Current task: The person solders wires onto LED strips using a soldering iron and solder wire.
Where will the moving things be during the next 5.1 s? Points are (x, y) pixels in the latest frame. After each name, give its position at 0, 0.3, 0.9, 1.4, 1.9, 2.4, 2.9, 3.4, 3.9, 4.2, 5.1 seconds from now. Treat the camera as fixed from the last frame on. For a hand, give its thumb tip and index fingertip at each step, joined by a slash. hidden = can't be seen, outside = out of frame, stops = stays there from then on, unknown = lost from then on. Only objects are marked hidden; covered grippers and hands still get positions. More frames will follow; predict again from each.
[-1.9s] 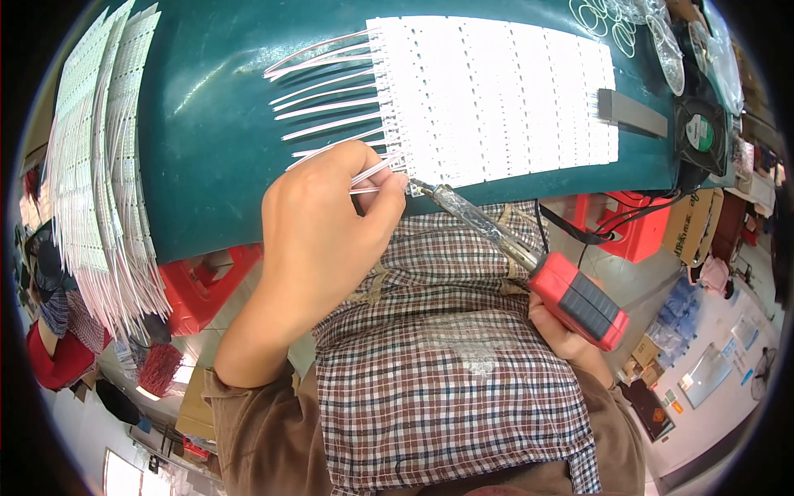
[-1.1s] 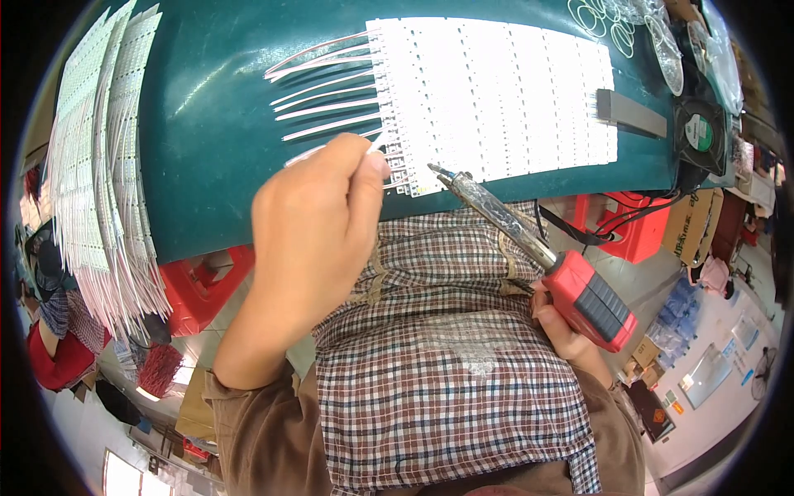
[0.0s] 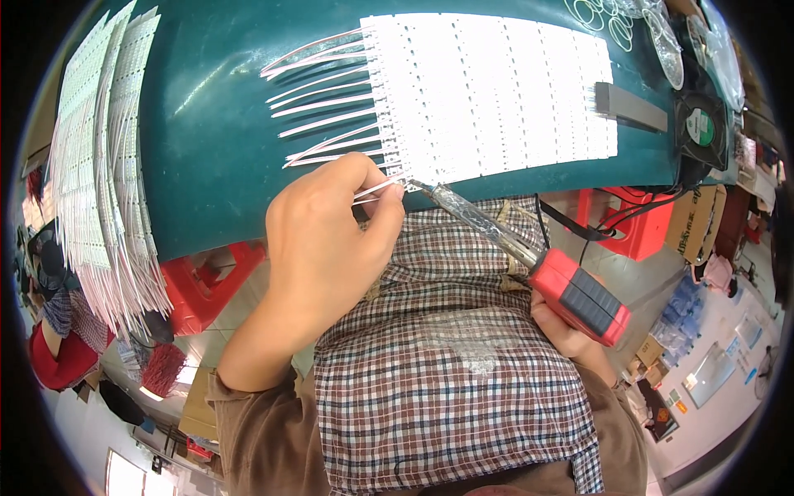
red soldering gun: (546, 269) (545, 270) (544, 274) (570, 270) (614, 222) (629, 184) (628, 184) (623, 189) (614, 190) (607, 189) (585, 177)
bundle of pink and white wires: hidden hidden hidden hidden hidden outside hidden outside outside (364, 8) (406, 26)
single pink and white wire: (366, 192) (365, 191) (364, 187) (374, 187) (316, 231) stops
left hand: (390, 190)/(373, 200) (389, 191)/(373, 199) (389, 193)/(376, 197) (381, 186)/(364, 190) outside outside outside outside outside (392, 9)/(380, 15) (435, 32)/(399, 34)
right hand: (524, 312)/(531, 298) (524, 313)/(531, 300) (522, 316)/(534, 299) (536, 310)/(545, 293) (579, 259)/(582, 249) (602, 223)/(600, 214) (603, 229)/(597, 216) (597, 233)/(591, 222) (583, 234)/(585, 220) (576, 239)/(580, 206) (552, 236)/(555, 208)

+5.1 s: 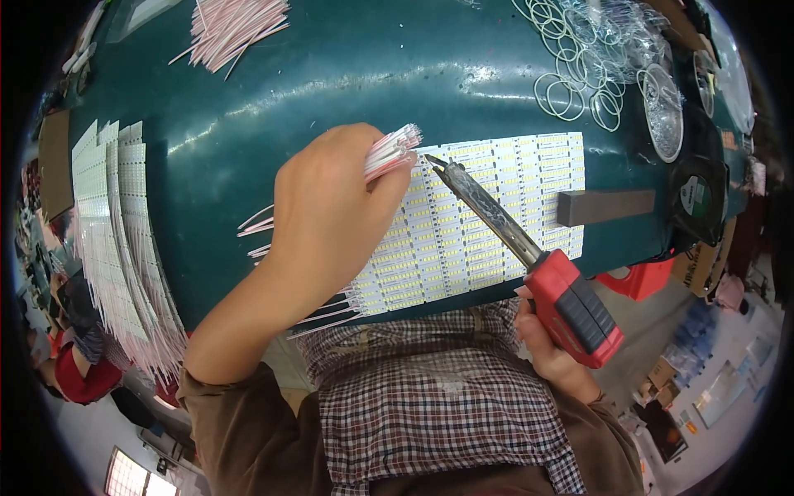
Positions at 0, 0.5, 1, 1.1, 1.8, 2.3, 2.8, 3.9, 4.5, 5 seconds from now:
red soldering gun: (547, 269) (543, 263) (553, 271) (555, 271) (567, 275) (583, 272) (574, 271) (550, 275) (543, 266) (551, 272)
bundle of pink and white wires: (382, 155) (385, 154) (389, 153) (390, 153) (391, 153) (214, 91) (277, 97) (390, 164) (392, 162) (392, 158)
left hand: (408, 161)/(378, 162) (410, 159)/(377, 165) (399, 169)/(378, 163) (400, 167)/(377, 163) (400, 170)/(379, 157) (248, 57)/(276, 49) (317, 94)/(320, 100) (408, 170)/(383, 177) (409, 170)/(383, 173) (410, 168)/(386, 167)

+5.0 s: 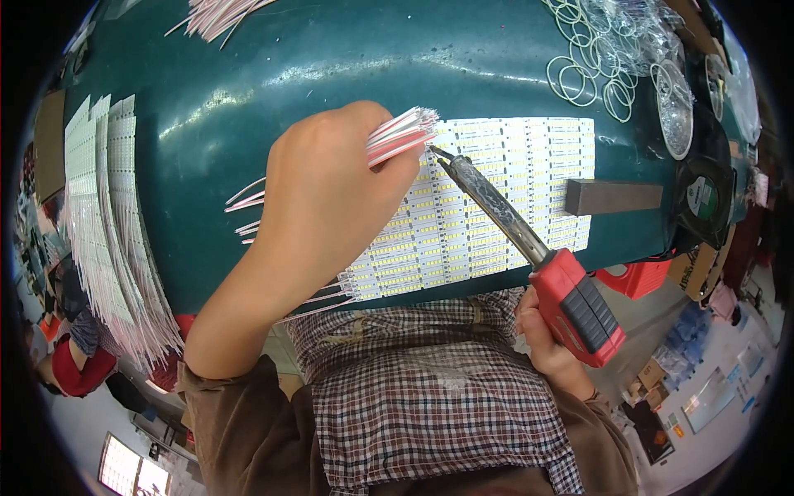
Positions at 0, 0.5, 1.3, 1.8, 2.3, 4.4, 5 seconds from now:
red soldering gun: (553, 267) (567, 270) (572, 268) (567, 270) (549, 273) (557, 287) (543, 280)
bundle of pink and white wires: (390, 136) (389, 133) (346, 112) (380, 144) (389, 146) (384, 173) (395, 169)
left hand: (408, 148)/(382, 147) (409, 146)/(379, 142) (371, 126)/(362, 116) (403, 156)/(380, 157) (410, 159)/(381, 165) (404, 180)/(387, 166) (415, 178)/(390, 169)
right hand: (509, 314)/(516, 293) (512, 319)/(519, 299) (521, 316)/(525, 296) (517, 317)/(522, 298) (507, 320)/(515, 296) (512, 328)/(519, 309) (503, 323)/(510, 303)

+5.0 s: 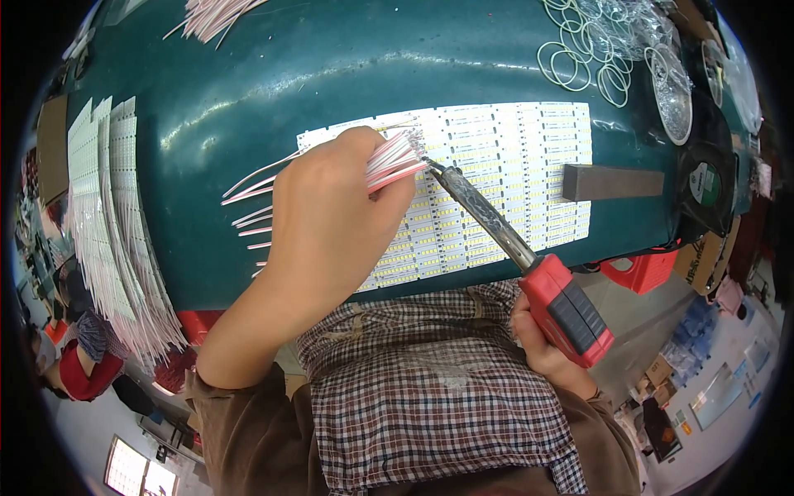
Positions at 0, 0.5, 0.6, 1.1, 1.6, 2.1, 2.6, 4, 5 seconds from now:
red soldering gun: (542, 273) (547, 278) (547, 277) (556, 281) (556, 283) (550, 287) (550, 286) (543, 285) (553, 294)
bundle of pink and white wires: (386, 162) (392, 162) (392, 162) (395, 163) (343, 125) (389, 184) (388, 178) (396, 172) (385, 186)
left hand: (406, 170)/(381, 163) (404, 175)/(381, 163) (404, 175)/(381, 163) (403, 177)/(379, 165) (356, 135)/(350, 136) (397, 196)/(383, 178) (399, 191)/(382, 177) (406, 185)/(385, 177) (411, 192)/(383, 192)
right hand: (502, 318)/(509, 297) (506, 320)/(512, 301) (506, 321)/(511, 301) (509, 322)/(516, 303) (508, 324)/(518, 307) (507, 329)/(516, 308) (508, 328)/(516, 307) (503, 326)/(510, 308) (510, 333)/(518, 314)

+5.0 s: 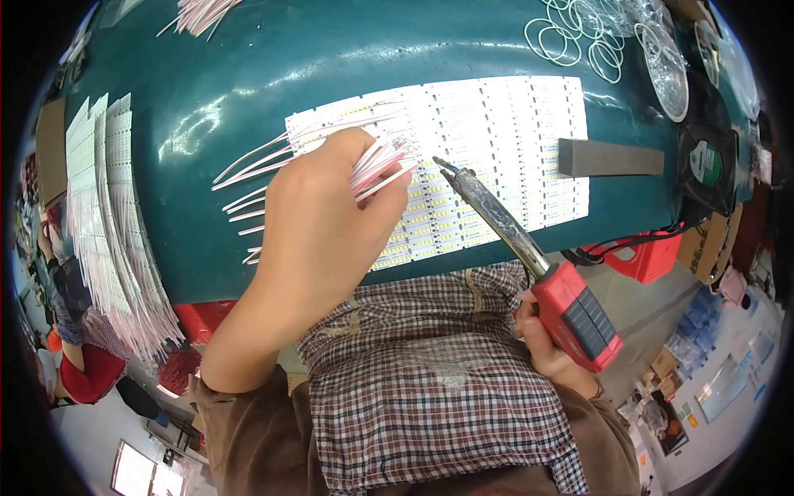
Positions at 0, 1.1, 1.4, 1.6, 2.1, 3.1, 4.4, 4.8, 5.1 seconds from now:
red soldering gun: (553, 280) (544, 276) (542, 274) (546, 280) (572, 338) (557, 281) (546, 284) (559, 286) (563, 293)
bundle of pink and white wires: (373, 167) (388, 161) (388, 160) (386, 159) (364, 140) (379, 170) (395, 166) (397, 165) (386, 157)
left hand: (400, 173)/(372, 174) (405, 166)/(378, 167) (405, 167)/(378, 168) (405, 167)/(376, 168) (370, 141)/(365, 144) (403, 175)/(381, 176) (407, 180)/(383, 180) (408, 176)/(379, 180) (395, 170)/(382, 175)
right hand: (510, 322)/(518, 302) (505, 318)/(514, 297) (504, 318)/(513, 298) (507, 320)/(514, 301) (535, 341)/(548, 328) (512, 326)/(517, 308) (506, 325)/(515, 308) (511, 328)/(520, 311) (516, 330)/(523, 313)

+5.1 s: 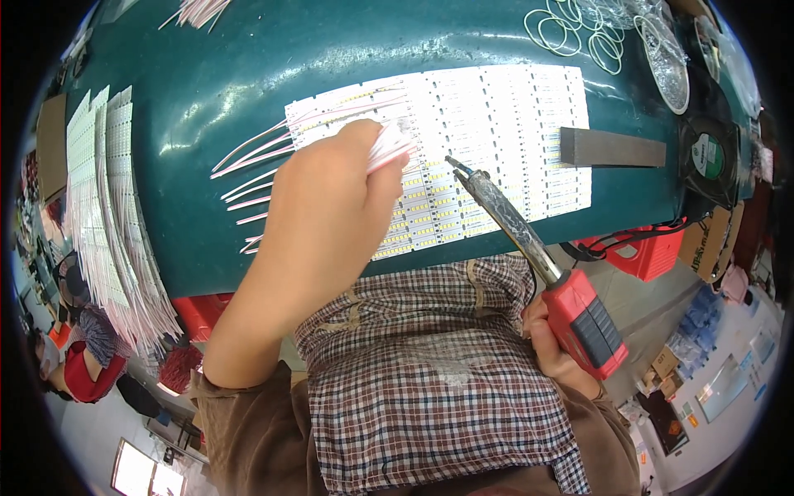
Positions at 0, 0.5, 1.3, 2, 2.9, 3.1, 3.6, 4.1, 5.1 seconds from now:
red soldering gun: (564, 288) (558, 292) (538, 279) (540, 283) (653, 304) (589, 300) (555, 287) (540, 283) (541, 285)
bundle of pink and white wires: (385, 149) (375, 185) (387, 173) (390, 172) (315, 133) (356, 179) (381, 180) (387, 174) (390, 171)
left hand: (394, 162)/(380, 167) (385, 176)/(377, 170) (403, 176)/(377, 178) (407, 175)/(378, 178) (342, 133)/(340, 135) (380, 179)/(365, 173) (406, 191)/(380, 191) (406, 182)/(381, 185) (401, 186)/(375, 190)
right hand: (518, 325)/(525, 308) (515, 328)/(524, 314) (503, 322)/(511, 303) (505, 324)/(515, 305) (600, 328)/(607, 319) (542, 334)/(548, 322) (510, 331)/(518, 317) (502, 329)/(511, 311) (505, 329)/(513, 311)

